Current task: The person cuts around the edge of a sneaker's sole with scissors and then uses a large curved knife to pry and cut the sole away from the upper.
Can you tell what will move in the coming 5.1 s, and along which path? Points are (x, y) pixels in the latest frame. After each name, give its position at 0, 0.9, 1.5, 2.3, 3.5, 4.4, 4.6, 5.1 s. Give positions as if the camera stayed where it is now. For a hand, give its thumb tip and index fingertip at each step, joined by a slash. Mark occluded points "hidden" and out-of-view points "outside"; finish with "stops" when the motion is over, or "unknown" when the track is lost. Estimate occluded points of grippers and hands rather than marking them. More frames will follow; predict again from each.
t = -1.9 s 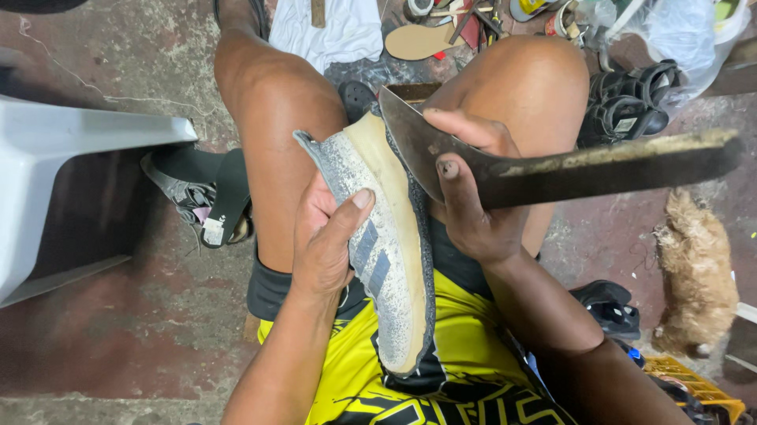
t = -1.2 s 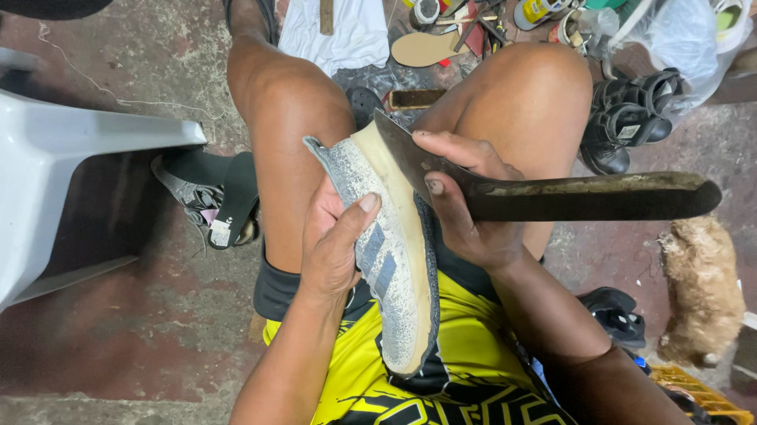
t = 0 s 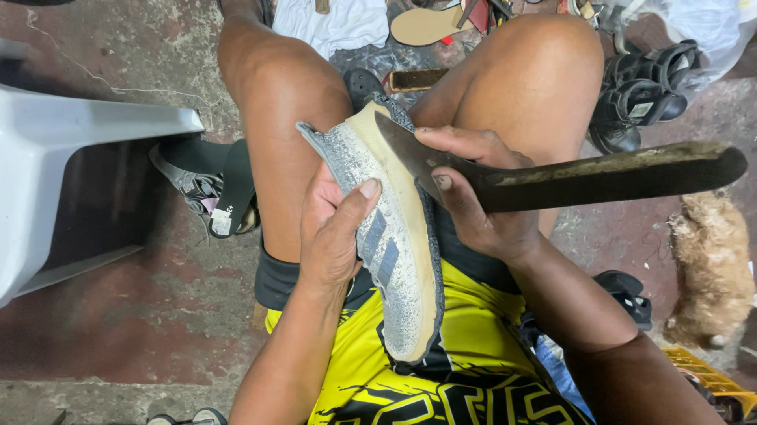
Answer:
gray and white knit sneaker: (390, 230) (397, 227) (393, 230) (392, 232) (399, 230) (427, 206) (438, 208) (443, 207)
large curved knife: (546, 187) (567, 188) (564, 176) (532, 188) (556, 183) (606, 160) (607, 182) (618, 203)
left hand: (374, 185)/(375, 139) (377, 186)/(380, 140) (377, 188)/(378, 143) (377, 191)/(376, 146) (386, 191)/(384, 146) (401, 185)/(332, 139) (402, 194)/(403, 177) (462, 188)/(445, 189)
right hand: (438, 173)/(437, 137) (464, 194)/(454, 167) (458, 164)/(454, 128) (423, 174)/(427, 137) (464, 191)/(451, 163) (543, 145)/(524, 112) (526, 163)/(513, 133) (543, 180)/(533, 150)

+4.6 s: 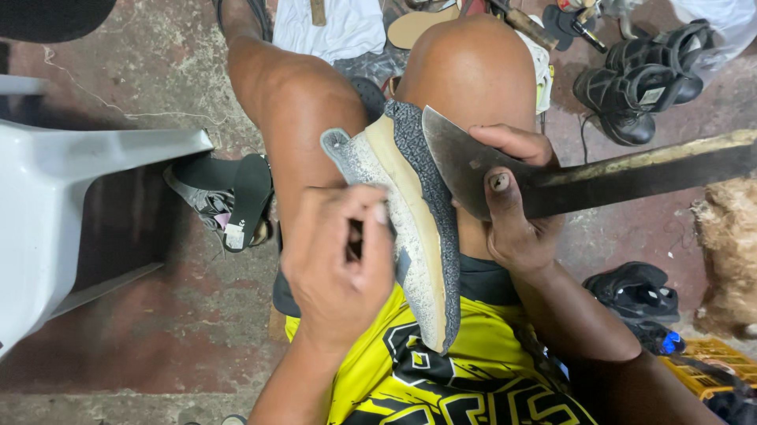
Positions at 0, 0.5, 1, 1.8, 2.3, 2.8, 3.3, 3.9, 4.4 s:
gray and white knit sneaker: (412, 224) (418, 222) (407, 223) (406, 223) (411, 225) (417, 225) (412, 221) (400, 225) (390, 241)
large curved knife: (580, 187) (594, 207) (571, 213) (560, 223) (560, 237) (574, 210) (572, 212) (556, 193) (538, 180)
left hand: (377, 212)/(374, 197) (435, 202)/(418, 204) (413, 215)/(401, 214) (412, 222)/(400, 221) (418, 225)/(405, 223) (423, 233)/(412, 217) (414, 229)/(404, 229) (381, 197)/(386, 181) (362, 179)/(376, 155)
right hand: (497, 173)/(487, 142) (516, 189)/(508, 158) (487, 203)/(473, 169) (449, 221)/(429, 190) (453, 231)/(439, 199) (499, 200)/(489, 173) (491, 199)/(478, 168) (470, 174)/(471, 135) (449, 150)/(452, 113)

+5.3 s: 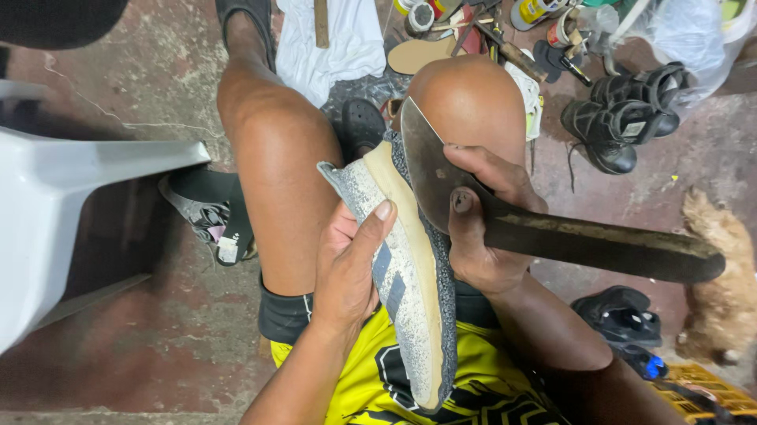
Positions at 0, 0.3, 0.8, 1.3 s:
large curved knife: (538, 235) (536, 237) (520, 240) (514, 244)
right hand: (460, 191)/(463, 154) (453, 193)/(455, 156) (439, 197)/(446, 163) (434, 207)/(441, 172)

